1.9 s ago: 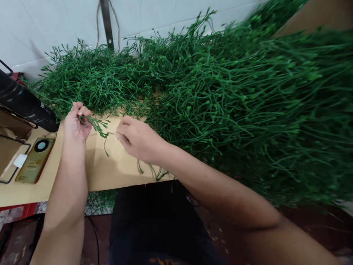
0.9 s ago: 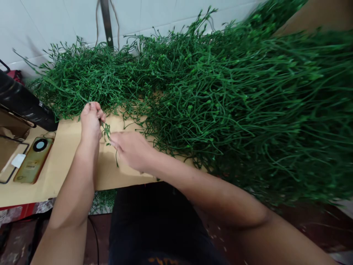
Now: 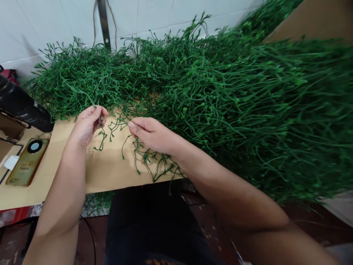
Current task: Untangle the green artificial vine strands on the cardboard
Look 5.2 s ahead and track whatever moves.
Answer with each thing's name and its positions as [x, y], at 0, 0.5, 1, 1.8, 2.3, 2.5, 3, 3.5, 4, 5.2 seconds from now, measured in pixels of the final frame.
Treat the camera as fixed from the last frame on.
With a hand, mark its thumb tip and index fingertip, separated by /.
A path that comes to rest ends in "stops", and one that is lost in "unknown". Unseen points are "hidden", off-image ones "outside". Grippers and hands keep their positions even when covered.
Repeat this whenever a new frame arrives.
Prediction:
green artificial vine strand: [101, 132] [106, 125] [108, 121] [87, 133] [117, 123] [113, 123] [95, 136] [99, 132] [96, 132] hidden
green artificial vine sprig: [117, 126] [124, 126] [122, 122] [139, 133] [136, 57] hidden hidden hidden hidden hidden
left hand: [104, 105]/[106, 115] [123, 120]/[117, 120] [122, 117]/[117, 118] [95, 111]/[96, 114] [136, 121]/[137, 121] [130, 112]/[131, 114] [66, 90]/[85, 111] [63, 99]/[82, 114] [69, 94]/[87, 114] unknown
right hand: [127, 125]/[139, 136] [126, 128]/[137, 136] [129, 117]/[129, 123] [124, 131]/[139, 148] [224, 61]/[243, 28] [145, 111]/[149, 97] [98, 145]/[100, 142] [98, 128]/[98, 141] [101, 135]/[113, 144] [167, 141]/[160, 136]

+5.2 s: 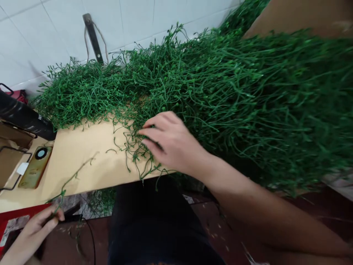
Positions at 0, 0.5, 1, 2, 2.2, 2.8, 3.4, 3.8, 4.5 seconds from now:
small tangle of green vine strands: hidden hidden hidden [115, 118] [115, 118] [93, 122] [108, 118] [106, 119] [89, 126]
right hand: [145, 140]/[141, 136] [123, 163]/[119, 152] [133, 158]/[130, 148] [139, 155]/[136, 147] [129, 152]/[127, 145] [104, 125]/[102, 122] [109, 109]/[109, 111] [106, 113]/[105, 114] [99, 134]/[105, 134]

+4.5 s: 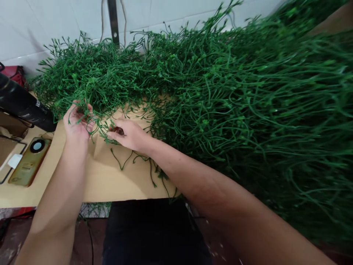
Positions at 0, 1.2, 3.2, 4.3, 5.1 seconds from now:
small tangle of green vine strands: [95, 121] [102, 117] [116, 120] [122, 118] [141, 115]
left hand: [76, 101]/[87, 103] [93, 97]/[97, 102] [104, 109]/[104, 107] [124, 121]/[120, 116] [131, 124]/[132, 122]
right hand: [107, 134]/[114, 135] [109, 130]/[113, 123] [202, 106]/[212, 64] [236, 54]/outside [151, 104]/[150, 103]

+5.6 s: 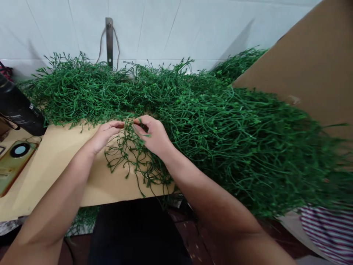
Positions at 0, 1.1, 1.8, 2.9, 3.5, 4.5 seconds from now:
small tangle of green vine strands: [127, 136] hidden [115, 137] [100, 132] [115, 131] [107, 127]
right hand: [134, 126]/[137, 131] [129, 143]/[137, 155] [115, 132]/[122, 135] [117, 164]/[124, 172] [125, 133]/[127, 124] [117, 154]/[119, 161]

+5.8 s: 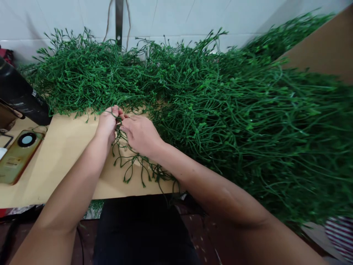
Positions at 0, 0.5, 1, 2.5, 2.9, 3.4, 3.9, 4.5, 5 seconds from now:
small tangle of green vine strands: [119, 129] [121, 126] [119, 128] [113, 128] [115, 128] [114, 128] [114, 127] [114, 126] [103, 129]
right hand: [122, 127]/[123, 132] [123, 121]/[124, 118] [116, 124]/[116, 121] [120, 124]/[115, 121] [120, 121]/[117, 122] [119, 126]/[118, 129] [108, 169]/[110, 174] [118, 128]/[120, 123] [114, 138]/[113, 139]

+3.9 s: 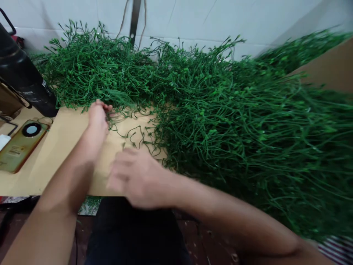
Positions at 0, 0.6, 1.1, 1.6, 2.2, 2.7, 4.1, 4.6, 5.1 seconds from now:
small tangle of green vine strands: [122, 124] [121, 123] [111, 125] [112, 127] [108, 124] [94, 98] [119, 99] [117, 95] [120, 95]
right hand: [116, 166]/[117, 171] [126, 126]/[128, 121] [122, 135]/[120, 136] [126, 133]/[125, 135] [115, 129]/[117, 136] [114, 184]/[111, 186] [129, 115]/[129, 119] [126, 116]/[125, 119] [125, 120]/[126, 124]

